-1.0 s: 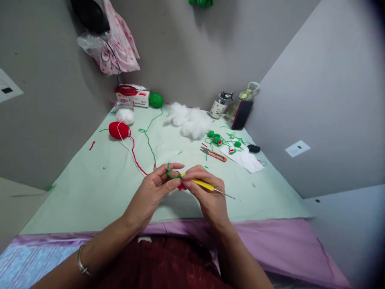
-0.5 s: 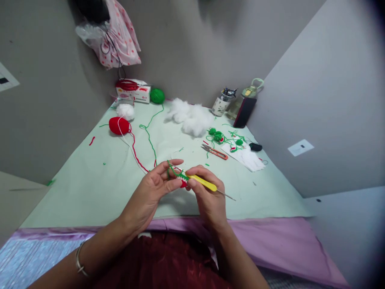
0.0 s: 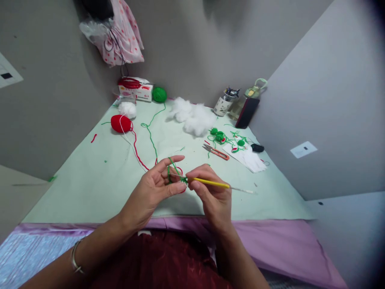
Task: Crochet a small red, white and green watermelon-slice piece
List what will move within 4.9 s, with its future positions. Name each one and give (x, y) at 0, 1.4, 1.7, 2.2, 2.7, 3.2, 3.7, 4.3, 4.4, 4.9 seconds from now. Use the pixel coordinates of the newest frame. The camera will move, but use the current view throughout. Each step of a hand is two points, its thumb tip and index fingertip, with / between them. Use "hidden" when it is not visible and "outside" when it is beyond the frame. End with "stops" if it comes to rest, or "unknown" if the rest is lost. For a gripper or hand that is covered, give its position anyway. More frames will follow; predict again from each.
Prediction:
yellow-handled crochet hook: (211, 183) (218, 177) (216, 177) (216, 198) (219, 201) (224, 174) (233, 188) (230, 178) (223, 181) (220, 182)
red, white and green crochet piece: (183, 181) (197, 189) (194, 183) (188, 181) (188, 182) (188, 182) (184, 181) stops
left hand: (189, 183)/(184, 158) (165, 151)/(173, 141) (135, 121)/(155, 131) (190, 177)/(193, 163) (190, 177)/(184, 153) (188, 178)/(189, 161) (186, 177)/(186, 158) (189, 174)/(187, 154) (189, 174)/(187, 155) (190, 178)/(191, 160)
right hand: (189, 181)/(186, 176) (199, 179)/(202, 178) (199, 174)/(201, 171) (191, 181)/(192, 174) (196, 184)/(192, 178) (213, 171)/(203, 174) (210, 184)/(199, 181) (209, 174)/(199, 177) (204, 175)/(194, 177) (201, 176)/(192, 176)

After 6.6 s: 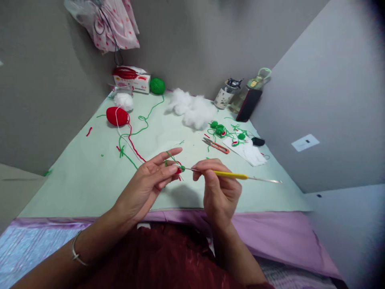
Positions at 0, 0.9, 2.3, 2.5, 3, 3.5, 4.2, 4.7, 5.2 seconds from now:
yellow-handled crochet hook: (229, 175) (219, 170) (225, 175) (200, 206) (213, 187) (218, 171) (190, 205) (200, 196) (215, 164)
right hand: (204, 169)/(195, 168) (199, 166)/(192, 166) (203, 172)/(192, 170) (184, 181)/(174, 175) (187, 175)/(180, 169) (196, 166)/(189, 166) (184, 180)/(173, 173) (185, 174)/(177, 168) (195, 163)/(188, 163)

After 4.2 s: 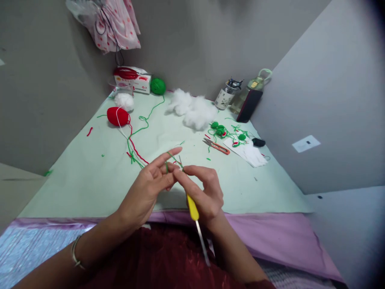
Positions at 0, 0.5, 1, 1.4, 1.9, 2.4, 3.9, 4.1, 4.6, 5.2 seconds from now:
yellow-handled crochet hook: (192, 206) (201, 197) (217, 165) (222, 167) (213, 195) (187, 204) (216, 170) (207, 190) (217, 167) (207, 201)
left hand: (183, 169)/(181, 149) (185, 167)/(184, 150) (183, 170)/(183, 152) (180, 170)/(181, 154) (177, 168)/(181, 154) (181, 167)/(181, 153) (181, 170)/(182, 152) (184, 168)/(183, 151) (182, 171)/(184, 157) (180, 171)/(179, 155)
right hand: (185, 181)/(175, 174) (187, 174)/(179, 169) (197, 163)/(190, 164) (203, 167)/(191, 168) (191, 179)/(182, 173) (180, 178)/(172, 171) (197, 166)/(188, 167) (186, 173)/(178, 167) (196, 164)/(190, 164) (186, 180)/(176, 176)

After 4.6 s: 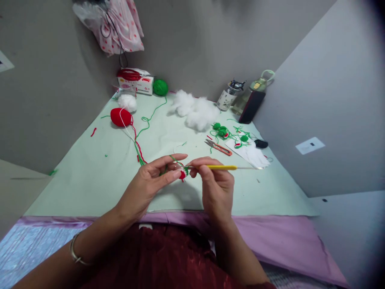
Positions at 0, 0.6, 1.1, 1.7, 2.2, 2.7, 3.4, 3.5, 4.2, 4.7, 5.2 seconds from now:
yellow-handled crochet hook: (220, 168) (210, 201) (218, 174) (214, 173) (223, 176) (225, 185) (229, 170) (229, 170) (228, 180) (209, 191) (220, 161)
left hand: (184, 171)/(186, 157) (182, 171)/(182, 155) (186, 172)/(185, 154) (185, 172)/(185, 156) (180, 171)/(181, 155) (179, 169)/(178, 154) (181, 173)/(182, 158) (180, 173)/(182, 158) (179, 166)/(180, 152) stops
right hand: (199, 164)/(192, 164) (188, 181)/(178, 176) (196, 169)/(186, 168) (193, 168)/(187, 168) (201, 173)/(190, 170) (198, 179)/(190, 172) (207, 170)/(198, 170) (207, 169)/(199, 170) (200, 171)/(192, 168) (190, 175)/(183, 169) (204, 162)/(195, 164)

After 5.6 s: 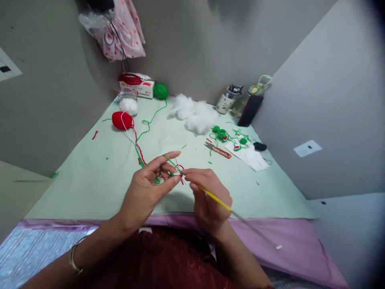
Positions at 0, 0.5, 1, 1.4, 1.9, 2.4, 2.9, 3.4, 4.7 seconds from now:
yellow-handled crochet hook: (217, 200) (224, 167) (231, 182) (225, 189) (219, 186) (218, 190) (226, 173) (194, 204) (211, 207)
right hand: (190, 183)/(182, 178) (210, 168)/(198, 170) (206, 178)/(195, 175) (199, 181)/(187, 180) (194, 178)/(186, 178) (193, 179)/(184, 174) (206, 170)/(198, 172) (184, 179)/(176, 174) (188, 186)/(179, 181)

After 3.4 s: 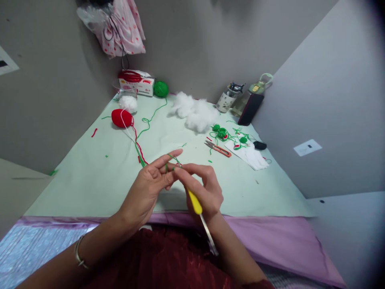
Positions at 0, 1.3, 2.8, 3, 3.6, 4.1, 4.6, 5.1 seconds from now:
yellow-handled crochet hook: (195, 201) (212, 205) (223, 164) (219, 196) (214, 189) (218, 174) (226, 180) (227, 178)
right hand: (184, 177)/(177, 172) (189, 184)/(180, 179) (209, 165)/(198, 167) (192, 183)/(182, 178) (189, 176)/(181, 171) (196, 169)/(189, 168) (201, 175)/(191, 171) (204, 172)/(193, 168)

